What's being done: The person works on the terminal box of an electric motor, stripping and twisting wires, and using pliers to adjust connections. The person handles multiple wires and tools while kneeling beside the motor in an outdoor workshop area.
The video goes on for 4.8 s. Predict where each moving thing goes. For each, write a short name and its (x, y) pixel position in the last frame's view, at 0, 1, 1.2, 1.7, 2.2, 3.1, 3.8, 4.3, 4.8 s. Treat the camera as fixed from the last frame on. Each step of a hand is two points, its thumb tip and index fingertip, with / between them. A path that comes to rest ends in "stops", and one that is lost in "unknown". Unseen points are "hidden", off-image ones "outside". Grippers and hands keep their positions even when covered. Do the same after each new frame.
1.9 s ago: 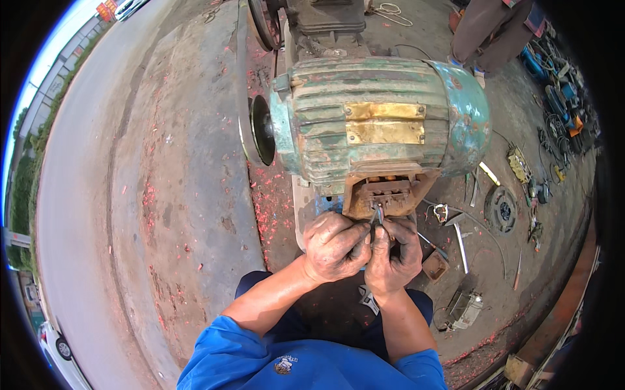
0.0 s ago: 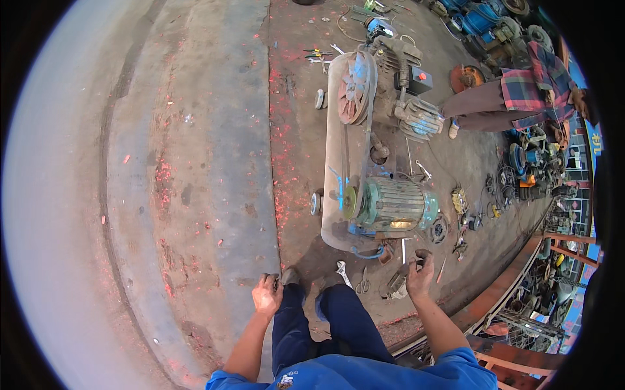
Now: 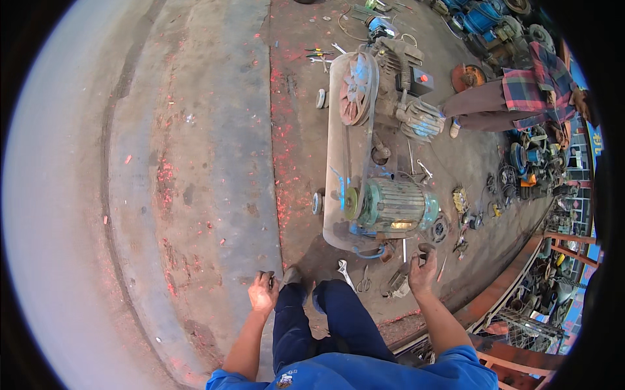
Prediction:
black electrical contactor with copper terminals: (381, 28) (381, 28) (381, 28) (381, 28) (376, 33) (378, 38) (378, 41) (367, 43) (366, 42)
left hand: (274, 280)/(272, 275) (267, 134)/(268, 133) (309, 95)/(310, 93) (374, 64)/(372, 54) (375, 56)/(374, 54) (374, 57)/(369, 53) (370, 50)/(369, 48) (371, 50)/(371, 44) (360, 40)/(357, 37)
right hand: (415, 258)/(420, 250) (397, 163)/(417, 146) (397, 176)/(421, 162) (396, 178)/(424, 168) (396, 176)/(421, 169) (400, 175)/(425, 167) (393, 195)/(419, 186) (383, 209)/(401, 216) (368, 187)/(394, 183)

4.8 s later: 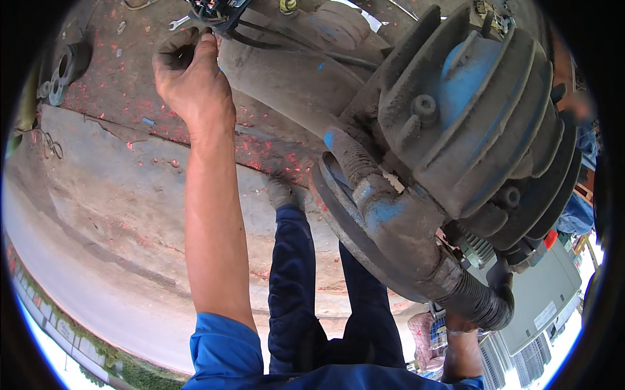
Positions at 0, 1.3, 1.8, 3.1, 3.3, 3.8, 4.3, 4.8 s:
black power cable with colored wire ends: hidden hidden (498, 237) (498, 237) (498, 237) (483, 227) (477, 198) (480, 212)
left hand: (208, 27)/(192, 30) (252, 196)/(248, 185) (379, 275)/(373, 268) (447, 234)/(437, 228) (437, 225)/(433, 222) (419, 209)/(429, 204) (419, 179)/(410, 170) (437, 213)/(437, 210)
right hand: (466, 280)/(490, 267) (444, 272)/(475, 241) (423, 311)/(430, 298) (461, 251)/(461, 241) (467, 233)/(471, 227) (462, 213)/(468, 207) (469, 189)/(469, 182) (472, 202)/(472, 194)

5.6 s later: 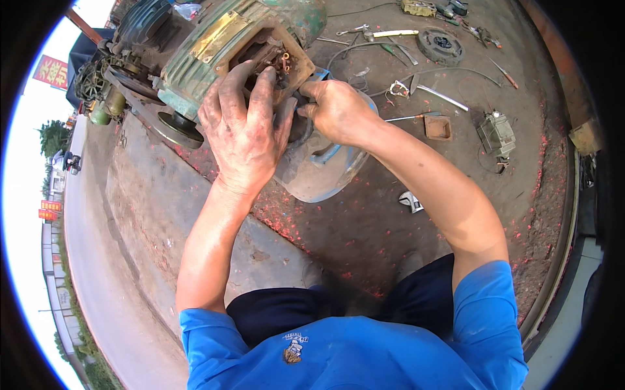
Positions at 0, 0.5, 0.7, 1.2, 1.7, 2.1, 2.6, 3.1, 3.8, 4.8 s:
black power cable with colored wire ends: (301, 99) (296, 99) (294, 99) (294, 101) (292, 102) (298, 100) (293, 92) (283, 89) (278, 86) (279, 69)
left hand: (280, 104)/(276, 72) (276, 81)/(276, 53) (275, 90)/(274, 83) (275, 84)/(270, 55) (269, 101)/(269, 95) (269, 104)/(273, 93) (269, 80)/(274, 71) (272, 124)/(289, 109) (299, 128)/(305, 123) (296, 139)/(289, 127)
right hand: (303, 113)/(297, 91) (296, 120)/(300, 107) (292, 123)/(295, 107) (308, 131)/(304, 132) (301, 136)/(304, 131) (310, 131)/(311, 133) (306, 113)/(303, 117) (296, 118)/(300, 117) (292, 90)/(296, 98) (290, 49)/(285, 62)

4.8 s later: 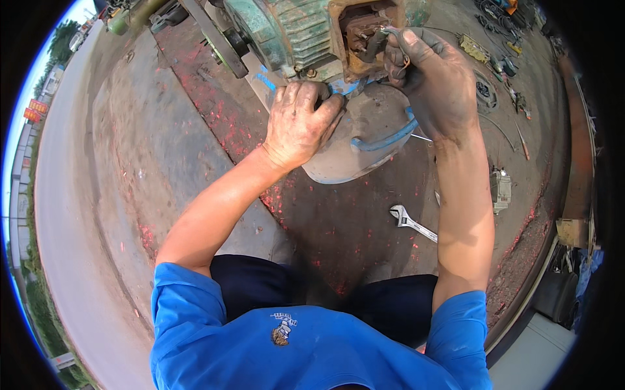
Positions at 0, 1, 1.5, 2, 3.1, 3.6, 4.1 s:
black power cable with colored wire ends: (377, 41) (401, 60) (415, 66) (408, 67) (373, 79) (370, 76) (376, 75)
left hand: (336, 113)/(338, 98) (371, 110)/(371, 92) (388, 109)/(384, 98) (353, 114)/(358, 99) (364, 94)/(360, 74) (373, 106)/(370, 103) (376, 100)/(376, 102)
right hand: (406, 31)/(387, 38) (437, 79)/(429, 83) (451, 67)/(441, 61) (440, 86)/(433, 93) (387, 117)/(379, 119) (379, 127)/(385, 134) (397, 112)/(384, 118)

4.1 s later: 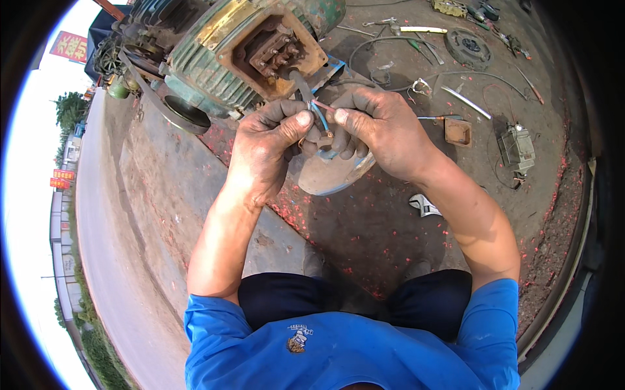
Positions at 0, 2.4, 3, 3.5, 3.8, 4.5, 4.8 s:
large metal scissors: hidden (469, 191) (368, 185) (364, 180) (366, 177) (379, 157) (360, 135)
left hand: (309, 114)/(317, 113) (317, 126)/(314, 113) (324, 124)/(324, 109) (325, 125)/(326, 108) (328, 127)/(328, 110) (322, 127)/(322, 120) (339, 123)/(340, 122)
right hand: (336, 115)/(331, 125) (473, 210)/(480, 197) (371, 224)/(362, 205) (366, 212)/(354, 204) (370, 202)/(358, 201) (375, 183)/(379, 150) (368, 166)/(377, 131)

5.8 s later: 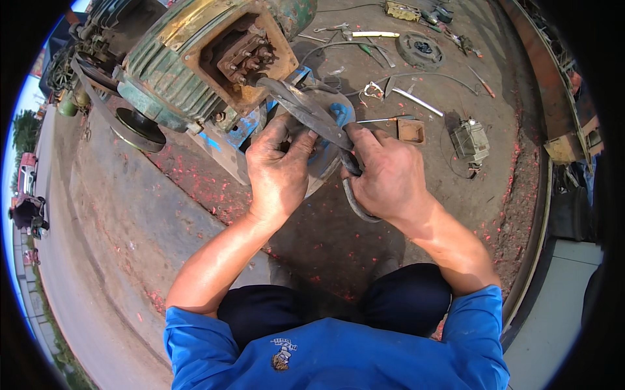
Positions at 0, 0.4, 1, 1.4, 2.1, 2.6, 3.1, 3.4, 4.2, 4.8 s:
large metal scissors: (332, 134) (336, 131) (334, 127) (330, 123) (359, 128) (309, 101) (312, 108) (311, 87) (335, 68) (326, 122)
black power cable with colored wire ends: (278, 90) (278, 90) (276, 89) (273, 87) (284, 98) (274, 104) (265, 103) (267, 101) (276, 94) (272, 106)
left hand: (312, 131)/(315, 116) (311, 129)/(311, 117) (305, 131)/(306, 126) (307, 130)/(302, 131) (299, 131)/(297, 126) (295, 156)/(282, 149) (286, 117)/(282, 140) (271, 109)/(281, 124) (282, 135)/(279, 129) (290, 119)/(295, 129)
right hand: (346, 170)/(352, 139) (353, 163)/(358, 131) (354, 159)/(356, 126) (350, 157)/(352, 119) (357, 154)/(360, 127) (281, 134)/(289, 88) (286, 146)/(289, 111) (290, 118)/(283, 92) (311, 84)/(303, 74) (306, 159)/(311, 133)

